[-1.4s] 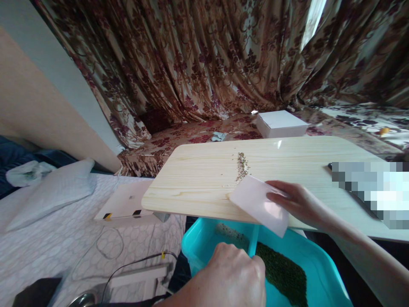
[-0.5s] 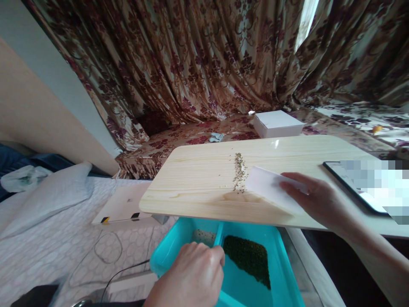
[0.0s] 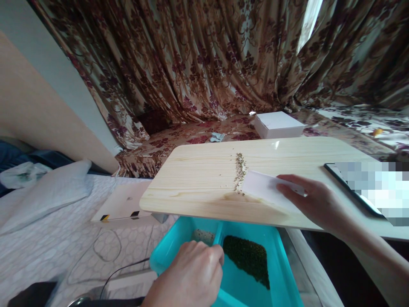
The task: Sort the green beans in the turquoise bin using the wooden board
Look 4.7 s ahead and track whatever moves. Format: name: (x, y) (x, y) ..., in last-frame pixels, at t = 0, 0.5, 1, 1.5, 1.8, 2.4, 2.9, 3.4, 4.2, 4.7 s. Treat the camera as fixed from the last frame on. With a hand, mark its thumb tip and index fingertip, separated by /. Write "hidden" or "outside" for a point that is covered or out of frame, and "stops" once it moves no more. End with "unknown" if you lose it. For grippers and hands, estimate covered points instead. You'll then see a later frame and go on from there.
white plastic scraper card: (272, 190) (270, 190) (267, 192) (272, 196) (268, 194) (270, 194) (269, 195) (273, 199) (270, 203) (273, 213)
right hand: (277, 184)/(271, 183) (277, 186)/(270, 184) (276, 188)/(267, 186) (280, 191)/(272, 189) (276, 190)/(268, 187) (278, 190)/(269, 188) (277, 191)/(268, 188) (280, 195)/(271, 194) (275, 200)/(267, 201) (280, 207)/(272, 210)

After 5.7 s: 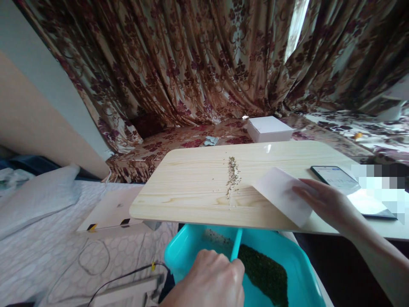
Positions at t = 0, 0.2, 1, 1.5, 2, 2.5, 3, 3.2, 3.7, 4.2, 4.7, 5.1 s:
white plastic scraper card: (283, 195) (267, 201) (262, 191) (260, 189) (260, 200) (265, 198) (251, 186) (248, 187) (251, 191) (251, 194) stops
turquoise divided bin: (238, 268) (247, 269) (234, 267) (211, 268) (212, 267) (212, 267) (211, 266) (210, 266) (208, 266) stops
small pile of mixed beans and grains: (233, 175) (233, 175) (233, 175) (232, 174) (232, 174) (232, 174) (232, 174) (229, 166) (229, 169) (228, 170) stops
left hand: (228, 281)/(231, 287) (239, 284)/(240, 290) (223, 279)/(227, 286) (199, 263)/(209, 274) (201, 260)/(210, 272) (199, 257)/(208, 272) (200, 259)/(209, 271) (198, 259)/(208, 274) (197, 258)/(206, 272) (196, 257)/(205, 272) stops
right hand: (293, 188)/(291, 188) (275, 192)/(272, 193) (270, 194)/(261, 190) (267, 188)/(259, 186) (267, 197)/(258, 197) (272, 198)/(261, 196) (257, 180)/(248, 180) (254, 180)/(245, 179) (258, 185)/(248, 183) (260, 187)/(249, 185) (256, 188)/(245, 186) (258, 188)/(249, 186)

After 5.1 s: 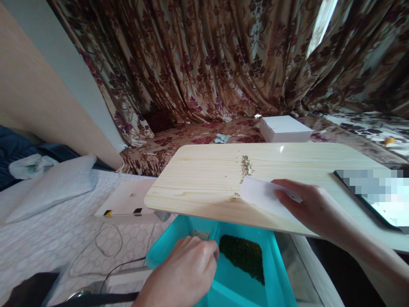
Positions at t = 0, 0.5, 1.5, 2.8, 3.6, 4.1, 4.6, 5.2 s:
white plastic scraper card: (268, 195) (264, 190) (262, 196) (258, 194) (260, 201) (259, 203) (265, 225) (272, 194)
left hand: (209, 252)/(215, 267) (208, 251)/(214, 266) (207, 251)/(214, 266) (206, 250)/(212, 265) (203, 250)/(211, 263) (201, 249)/(208, 262) (202, 250)/(208, 263) (216, 260)/(220, 273)
right hand: (277, 189)/(265, 186) (272, 184)/(261, 183) (271, 191)/(258, 191) (264, 187)/(251, 187) (268, 195)/(254, 195) (266, 201)/(253, 199) (284, 215)/(272, 215) (281, 190)/(268, 187)

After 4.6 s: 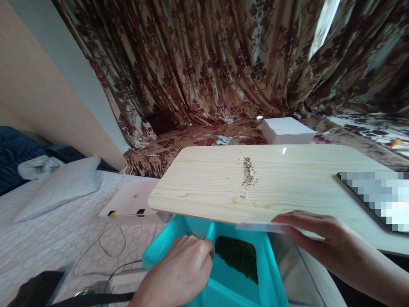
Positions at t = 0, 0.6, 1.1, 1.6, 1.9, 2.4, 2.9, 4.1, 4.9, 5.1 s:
white plastic scraper card: (267, 227) (274, 195) (267, 193) (264, 199) (271, 201) (263, 198) (272, 204) (260, 203) (231, 225) (250, 218)
turquoise divided bin: (214, 261) (229, 266) (228, 266) (228, 266) (227, 266) (220, 264) (216, 263) (261, 263) (248, 262) (245, 261)
left hand: (204, 251)/(210, 264) (219, 261)/(222, 274) (217, 260)/(221, 273) (216, 260)/(221, 273) (216, 259)/(221, 272) (210, 255)/(215, 269) (206, 253)/(213, 267) (253, 277)/(254, 279) unknown
right hand: (286, 217)/(274, 217) (283, 192)/(270, 189) (276, 190)/(262, 187) (275, 194)/(260, 194) (280, 196)/(265, 194) (272, 195)/(259, 196) (281, 201)/(268, 202) (270, 202)/(254, 199) (245, 227)/(229, 231) (263, 219)/(246, 220)

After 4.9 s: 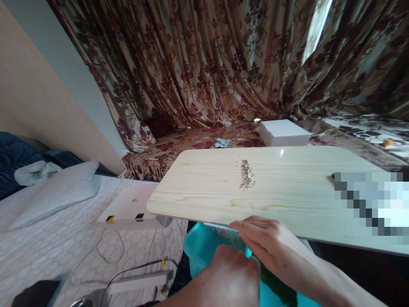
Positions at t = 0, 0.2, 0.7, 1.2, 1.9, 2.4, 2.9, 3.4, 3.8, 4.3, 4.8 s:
white plastic scraper card: (229, 228) (247, 220) (271, 175) (275, 175) (262, 188) (268, 195) (273, 197) (272, 197) (291, 207) (285, 203) (279, 202)
turquoise divided bin: (247, 265) (244, 265) (234, 261) (235, 256) (232, 257) (233, 260) (232, 262) (232, 265) (237, 267) (239, 268) (254, 271)
right hand: (242, 229)/(227, 234) (260, 222)/(243, 222) (282, 175)/(271, 173) (284, 173)/(273, 172) (272, 187)/(260, 189) (283, 198)/(269, 197) (289, 201)/(275, 199) (287, 200)/(273, 198) (311, 213)/(294, 209) (301, 206)/(286, 204) (294, 201)/(279, 201)

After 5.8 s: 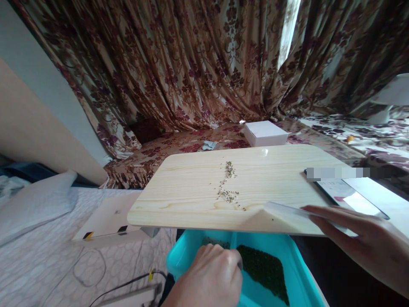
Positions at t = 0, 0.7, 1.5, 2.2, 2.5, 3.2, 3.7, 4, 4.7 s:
white plastic scraper card: (302, 218) (271, 221) (263, 201) (265, 198) (263, 199) (256, 200) (249, 215) (247, 231) (252, 194)
turquoise divided bin: (236, 270) (228, 273) (220, 275) (220, 274) (220, 274) (216, 273) (213, 274) (210, 274) (223, 274)
left hand: (231, 265)/(237, 273) (219, 266)/(226, 276) (209, 266)/(219, 274) (209, 264)/(219, 273) (209, 265)/(218, 274) (206, 262)/(214, 274) (202, 260)/(211, 272) (198, 261)/(207, 269) (213, 279)/(220, 288)
right hand: (313, 216)/(295, 212) (286, 221)/(274, 220) (272, 197)/(262, 195) (273, 192)/(265, 192) (270, 194)/(261, 193) (264, 197)/(252, 196) (258, 212)/(244, 211) (261, 227)/(249, 228) (259, 191)/(249, 190)

